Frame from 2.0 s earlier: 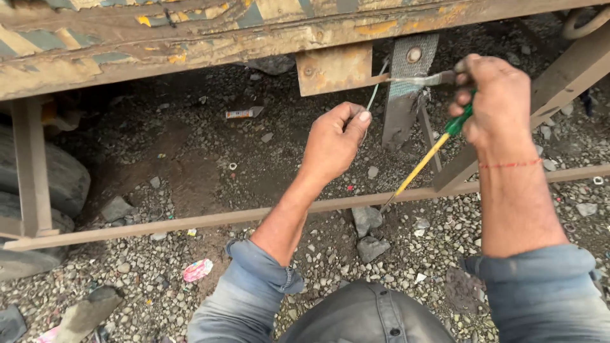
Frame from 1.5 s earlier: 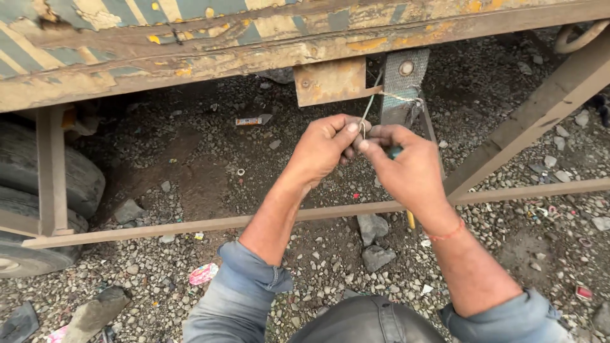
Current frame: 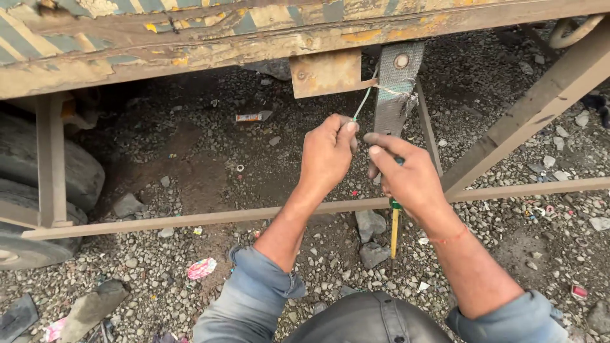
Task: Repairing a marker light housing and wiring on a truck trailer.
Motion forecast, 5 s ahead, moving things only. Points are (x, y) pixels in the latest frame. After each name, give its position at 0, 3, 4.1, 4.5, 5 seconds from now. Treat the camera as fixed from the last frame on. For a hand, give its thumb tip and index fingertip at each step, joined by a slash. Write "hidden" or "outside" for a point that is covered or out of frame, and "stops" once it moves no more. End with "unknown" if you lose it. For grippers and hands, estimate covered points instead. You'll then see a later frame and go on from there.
thin grey-white wire: (362, 103) (389, 89) stops
translucent white plastic wrapper: hidden hidden (479, 197) (484, 199) (415, 200)
red marker light with white back and leads: hidden hidden (435, 222) (432, 221) (496, 202)
left hand: (354, 124)/(354, 128) (375, 201)/(380, 191) (432, 222)/(427, 198) (431, 234)/(428, 202) (375, 211)/(368, 192)
right hand: (371, 155)/(364, 144) outside/(605, 106) (474, 209)/(465, 203) (462, 210)/(459, 195) (514, 206)/(514, 195)

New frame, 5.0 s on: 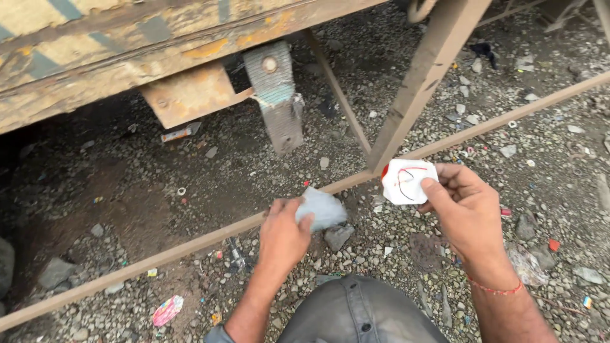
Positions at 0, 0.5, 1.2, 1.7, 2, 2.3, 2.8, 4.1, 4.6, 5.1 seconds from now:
translucent white plastic wrapper: (320, 210) (288, 209) (340, 267) stops
red marker light with white back and leads: (409, 182) (370, 189) (361, 188) (355, 197) (352, 201) (353, 200) (366, 225) (325, 231) (322, 238) (319, 246)
left hand: (310, 217)/(300, 199) (362, 187)/(370, 166) (357, 190)/(361, 163) (364, 201)/(360, 180) (364, 201)/(355, 181) (358, 195)/(354, 180) (357, 210)/(371, 190) (316, 212)/(326, 207) unknown
right hand: (423, 182)/(422, 172) (388, 197)/(392, 180) (389, 184)/(384, 174) (366, 200)/(366, 187) (364, 200)/(361, 186) (376, 193)/(377, 183) (371, 194)/(365, 183) outside outside outside

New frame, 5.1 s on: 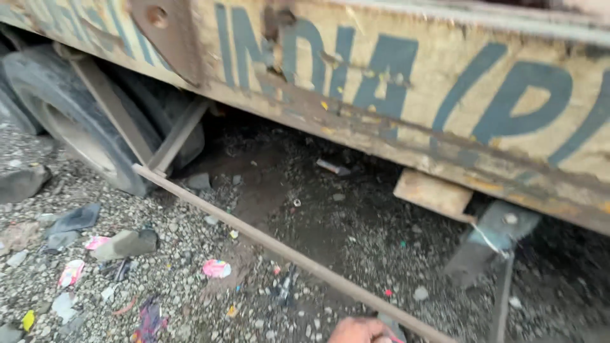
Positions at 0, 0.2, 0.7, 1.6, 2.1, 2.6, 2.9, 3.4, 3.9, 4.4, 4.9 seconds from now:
red marker light with white back and leads: outside outside outside outside outside (435, 323) (450, 313) (443, 307) (442, 300) (442, 314) hidden
pliers with pink and yellow handles: hidden hidden hidden outside outside outside outside outside outside outside (458, 341)
left hand: (384, 342)/(384, 335) (374, 333)/(372, 326) (377, 318)/(379, 317) (433, 336)/(436, 339) (427, 332)/(429, 333) (451, 304)/(455, 300) (462, 295)/(466, 292) (458, 291)/(463, 287) (456, 283)/(457, 278) (459, 289)/(458, 286) (455, 302)/(455, 299)
right hand: (542, 48)/(545, 53) outside (591, 302)/(589, 299) outside outside outside outside outside outside outside outside

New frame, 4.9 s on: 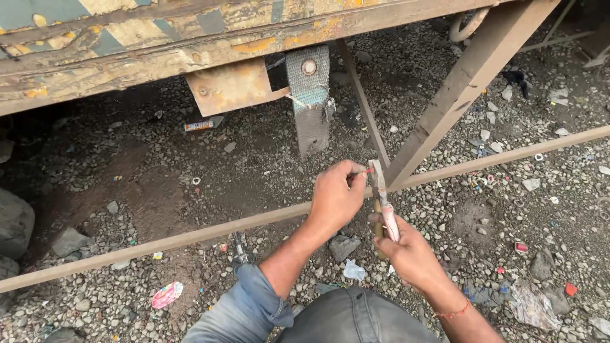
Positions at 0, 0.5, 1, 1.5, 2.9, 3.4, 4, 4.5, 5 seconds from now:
left hand: (362, 174)/(361, 172) (361, 178)/(359, 176) (361, 179)/(359, 180) (358, 182)/(356, 183) (358, 183)/(354, 188) (356, 186)/(353, 190) (359, 186)/(357, 186) (379, 198)/(363, 191) (378, 197)/(352, 202)
right hand: (377, 242)/(369, 222) (379, 235)/(376, 224) (386, 235)/(383, 225) (387, 236)/(385, 222) (388, 233)/(385, 221) (387, 236)/(387, 226) (392, 226)/(391, 212) (396, 229)/(387, 224) (385, 234)/(376, 227)

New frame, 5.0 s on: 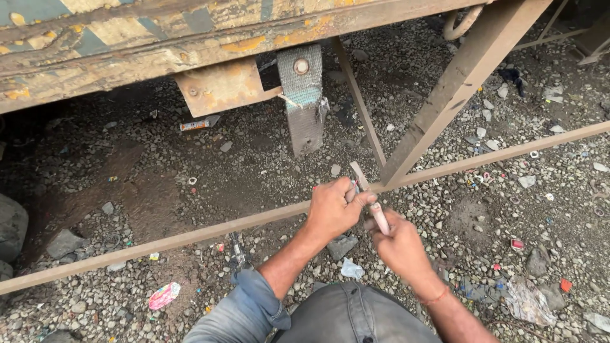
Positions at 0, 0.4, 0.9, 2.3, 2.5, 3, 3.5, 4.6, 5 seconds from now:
red marker light with white back and leads: hidden (356, 200) (357, 199) (358, 196) (358, 205) (350, 192) hidden hidden (328, 178)
pliers with pink and yellow handles: (373, 203) (375, 202) (376, 203) (380, 196) (421, 179) (386, 212) (382, 212) (376, 202) (378, 204)
left hand: (372, 195)/(346, 200) (354, 186)/(351, 187) (355, 185)/(351, 189) (367, 189)/(346, 200) (359, 185)/(345, 196) (347, 179)/(353, 170) (348, 178)/(351, 173) (352, 182)/(353, 182) (351, 185)/(349, 190)
right hand: (379, 231)/(371, 225) (388, 232)/(379, 225) (387, 233)/(378, 222) (379, 232)/(373, 222) (402, 207)/(399, 198) (391, 248)/(379, 234) (384, 250)/(377, 241) (387, 234)/(384, 226) (389, 231)/(388, 218)

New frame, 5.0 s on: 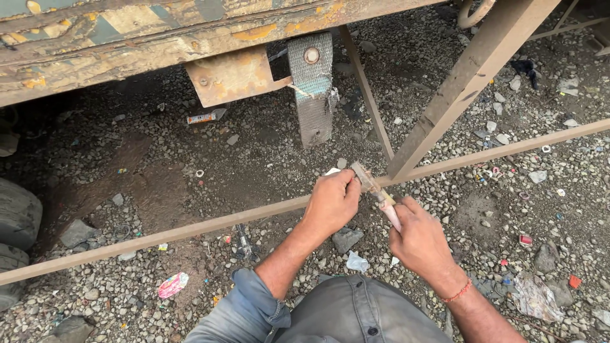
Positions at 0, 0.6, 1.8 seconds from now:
red marker light with white back and leads: (333, 172) (351, 208) (353, 212)
right hand: (394, 226)/(393, 213) (394, 245)/(389, 239) (390, 242)/(386, 233)

